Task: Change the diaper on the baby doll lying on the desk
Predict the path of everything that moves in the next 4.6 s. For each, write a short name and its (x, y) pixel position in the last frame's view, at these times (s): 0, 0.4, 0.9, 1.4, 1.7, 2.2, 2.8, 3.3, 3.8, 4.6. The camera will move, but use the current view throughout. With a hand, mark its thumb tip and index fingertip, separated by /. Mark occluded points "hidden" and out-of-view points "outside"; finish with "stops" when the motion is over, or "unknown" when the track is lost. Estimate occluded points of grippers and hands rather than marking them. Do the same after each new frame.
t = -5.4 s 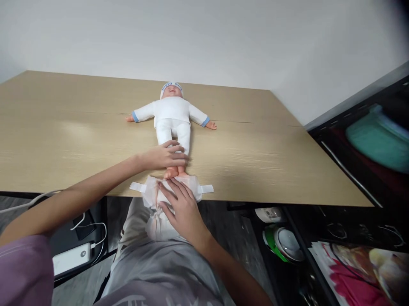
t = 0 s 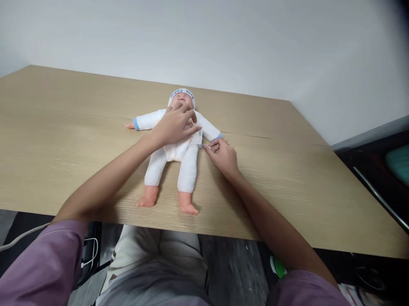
white disposable diaper: (179, 146) (176, 146) (174, 146) (175, 146) (178, 142) (171, 141) (175, 144) (174, 146) (173, 142) (174, 141)
left hand: (198, 128)/(193, 124) (198, 144)/(196, 130) (195, 144)/(198, 120) (196, 144)/(199, 117) (183, 132)/(180, 112) (147, 144)/(137, 145) (145, 135)/(136, 141) (147, 120)/(141, 129) (169, 114)/(162, 124) (169, 117)/(161, 123)
right hand: (204, 146)/(211, 148) (206, 141)/(212, 148) (190, 122)/(198, 134) (196, 141)/(188, 130) (196, 145)/(188, 128) (173, 123)/(170, 121) (161, 123)/(156, 114) (157, 133)/(161, 143) (165, 110)/(177, 125) (179, 120)/(179, 118)

